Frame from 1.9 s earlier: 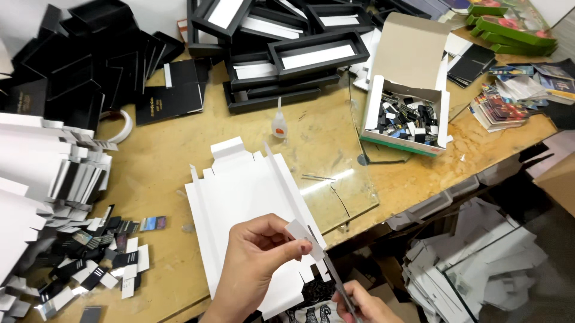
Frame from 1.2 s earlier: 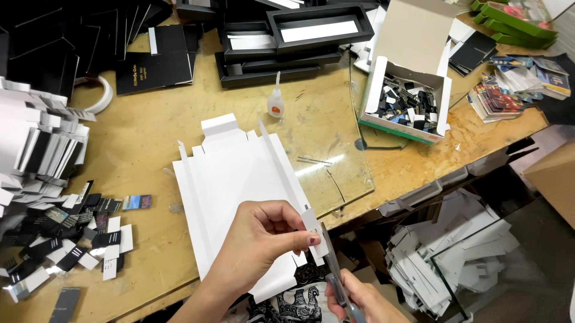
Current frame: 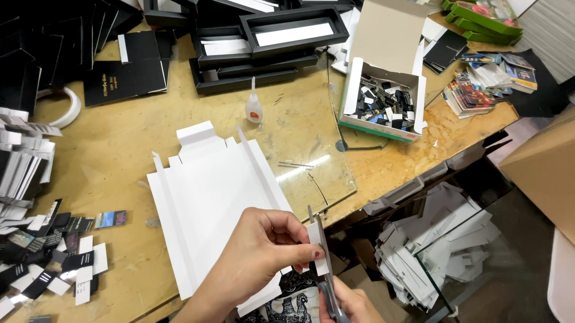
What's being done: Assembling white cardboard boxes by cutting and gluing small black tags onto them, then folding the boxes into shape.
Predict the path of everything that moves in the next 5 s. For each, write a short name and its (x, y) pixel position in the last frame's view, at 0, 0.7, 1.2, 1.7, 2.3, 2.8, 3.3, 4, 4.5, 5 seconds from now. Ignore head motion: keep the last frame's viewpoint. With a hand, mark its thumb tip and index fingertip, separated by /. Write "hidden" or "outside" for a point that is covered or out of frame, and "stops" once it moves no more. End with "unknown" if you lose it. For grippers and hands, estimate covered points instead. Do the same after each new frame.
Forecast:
scissors with red and gray handles: (327, 272) (373, 245) (334, 173) (334, 171) (334, 171) (334, 171) (334, 171) (326, 156) (220, 207) (219, 206)
flat white cardboard box blank: (216, 205) (216, 205) (216, 205) (216, 205) (218, 235) (206, 234) (210, 240) (225, 233) (214, 242) (212, 241)
small black and white tag: (317, 247) (328, 253) (269, 220) (234, 182) (189, 164) (190, 175) stops
left hand: (323, 252)/(307, 251) (330, 254)/(330, 247) (259, 230)/(264, 230) (205, 182)/(202, 163) (181, 165)/(176, 163) (179, 168)/(175, 163) (188, 176)/(187, 161) (186, 179)/(184, 164) (185, 178)/(186, 163) (181, 171)/(183, 164)
right hand: (316, 310)/(309, 277) (358, 277)/(345, 275) (338, 197)/(354, 191) (244, 180)/(236, 178) (197, 164)/(197, 166) (198, 179)/(195, 176) (197, 193)/(192, 178) (323, 163)/(328, 153) (227, 218)/(217, 200) (227, 219)/(213, 200)

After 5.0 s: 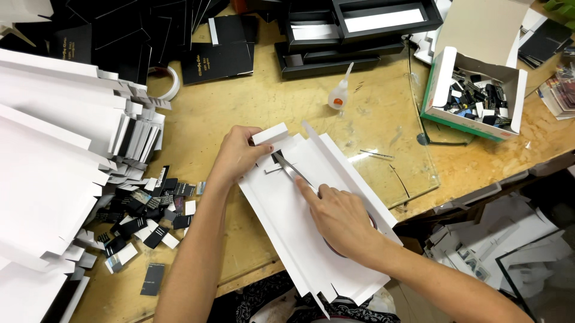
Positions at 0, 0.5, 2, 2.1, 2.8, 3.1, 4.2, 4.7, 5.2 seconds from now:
scissors with red and gray handles: (310, 188) (319, 191) (407, 153) stops
small glue bottle: (339, 95) (339, 95) (339, 95) (339, 95) (339, 95) (339, 95) (335, 96) (335, 153) (325, 156)
flat white cardboard box blank: (310, 220) (315, 217) (318, 217) (318, 218) (320, 209) (315, 213) (322, 210) stops
left hand: (269, 151)/(270, 145) (271, 152)/(269, 146) (264, 151)/(271, 152) (265, 151)/(273, 151) (250, 131)/(254, 128) (267, 160)/(272, 156) (270, 163)/(287, 152) (272, 162)/(284, 146) (271, 162)/(283, 145)
right hand: (315, 201)/(300, 181) (321, 203)/(306, 182) (345, 160)/(343, 139) (297, 187)/(293, 160) (281, 200)/(279, 162) (280, 201)/(278, 164) (332, 102)/(348, 76) (328, 153)/(327, 149) (319, 155)/(320, 154)

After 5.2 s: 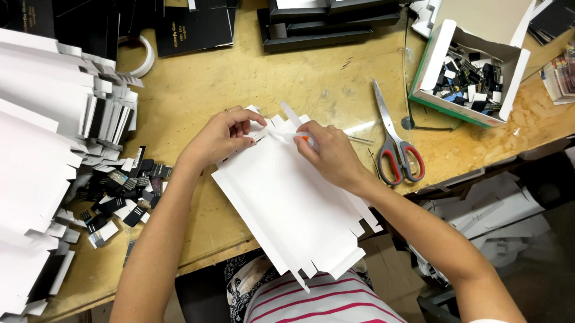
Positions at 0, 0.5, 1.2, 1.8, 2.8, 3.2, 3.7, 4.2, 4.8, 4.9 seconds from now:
small glue bottle: (304, 139) (303, 137) (312, 135) (339, 141) (316, 155) (294, 177) (275, 181) (278, 177) (348, 86) (346, 85)
flat white cardboard box blank: (289, 197) (289, 196) (288, 196) (294, 193) (298, 187) (299, 188) (302, 187) stops
small black and white tag: (258, 138) (261, 136) (261, 136) hidden (242, 172) (238, 173) (236, 175) (237, 175) (235, 179) (235, 179)
left hand: (251, 143)/(263, 126) (251, 143)/(264, 126) (252, 142)/(265, 126) (254, 144)/(261, 137) (233, 189)/(236, 170) (231, 188)/(230, 172) (230, 181)/(230, 173) (229, 182)/(231, 173) (271, 251)/(260, 217) (281, 261)/(263, 218)
right hand: (297, 138)/(300, 136) (300, 136)/(300, 133) (307, 132)/(305, 129) (332, 140)/(327, 135) (315, 145)/(308, 152) (287, 173)/(282, 178) (268, 182)/(268, 182) (274, 179)/(270, 175) (339, 92)/(349, 80) (338, 95)/(352, 73)

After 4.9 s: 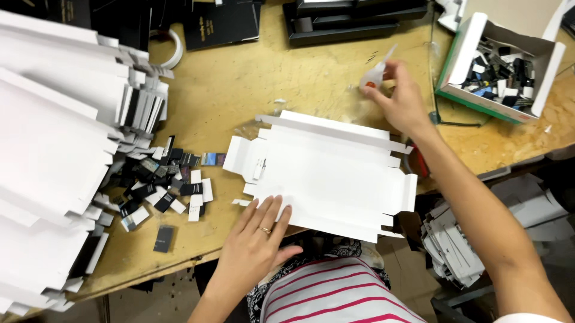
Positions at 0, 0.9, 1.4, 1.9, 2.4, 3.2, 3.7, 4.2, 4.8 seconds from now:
scissors with red and gray handles: (413, 153) (413, 153) (413, 153) (413, 153) (413, 153) (413, 153) (413, 153) (413, 153) (415, 134)
flat white cardboard box blank: (323, 176) (324, 182) (327, 180) (322, 189) outside outside stops
flat white cardboard box blank: (47, 144) (47, 144) (47, 144) (47, 144) (47, 144) (104, 61) (308, 140) stops
small black and white tag: (261, 169) (261, 164) (265, 166) (261, 162) outside outside stops
left hand: (305, 251)/(288, 208) (292, 228)/(276, 208) (285, 250)/(284, 242) (297, 232)/(305, 244) outside outside (188, 218)/(172, 210) (190, 196)/(179, 192) (222, 209)/(217, 194)
right hand: (364, 88)/(378, 66) (251, 174)/(261, 165) (252, 177)/(262, 165) (285, 146)/(282, 147) (341, 132)/(332, 133) (162, 55)/outside (362, 159)/(379, 124) (429, 171)/(437, 151) (421, 164)/(435, 159)

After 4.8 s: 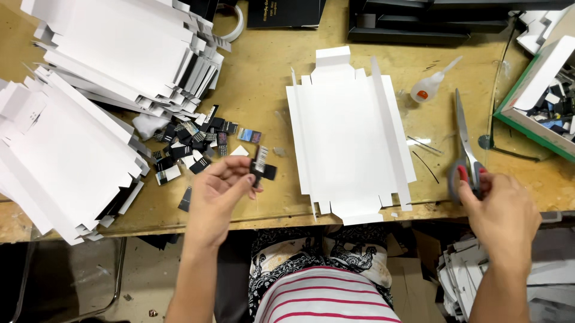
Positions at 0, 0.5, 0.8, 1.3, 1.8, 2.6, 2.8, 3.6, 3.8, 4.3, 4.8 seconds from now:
scissors with red and gray handles: (465, 153) (483, 255) (427, 262) (419, 264) (423, 267) (437, 274) (438, 282) (424, 277) (424, 278) (421, 279) (561, 288)
small black tag with barcode: (261, 167) (400, 198) (434, 211) (436, 219) (445, 226) (445, 236) (448, 234) (440, 233) (441, 232) (440, 232) (453, 262)
left hand: (253, 181)/(252, 165) (396, 207)/(394, 204) (430, 223)/(426, 229) (429, 230)/(427, 231) (439, 236)/(435, 242) (441, 244)/(438, 251) (444, 244)/(437, 252) (435, 243)/(432, 249) (435, 242)/(433, 250) (438, 245)/(434, 250) (441, 268)/(440, 267)
right hand: (464, 186)/(481, 184) outside/(424, 259) (395, 304)/(406, 260) (385, 308)/(409, 261) (384, 300)/(404, 273) (410, 292)/(406, 286) (409, 306)/(413, 286) (392, 300)/(417, 287) (393, 298)/(419, 290) (391, 303)/(414, 287) (463, 273)/(487, 276)

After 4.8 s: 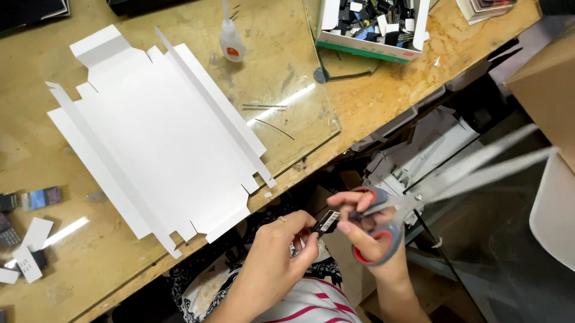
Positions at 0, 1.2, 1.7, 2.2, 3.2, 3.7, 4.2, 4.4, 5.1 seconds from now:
scissors with red and gray handles: (410, 201) (413, 225) (421, 222) (409, 235) (320, 239) stops
small black tag with barcode: (327, 222) (321, 196) (317, 200) (308, 198) (289, 199) (293, 200) (296, 199) (295, 199) (299, 201)
left hand: (316, 237)/(316, 235) (310, 196)/(307, 218) (324, 204)/(332, 219) (310, 201)/(309, 205) (288, 200)/(278, 172) (293, 202)/(286, 177) (295, 202)/(288, 175) (295, 202)/(287, 173) (299, 204)/(291, 174)
right hand: (342, 225)/(360, 216) (344, 204)/(368, 206) (340, 207)/(355, 211) (330, 206)/(336, 212) (312, 298)/(315, 248) (308, 298)/(317, 264) (317, 296)/(317, 276) (311, 289)/(319, 275) (302, 285)/(319, 270)

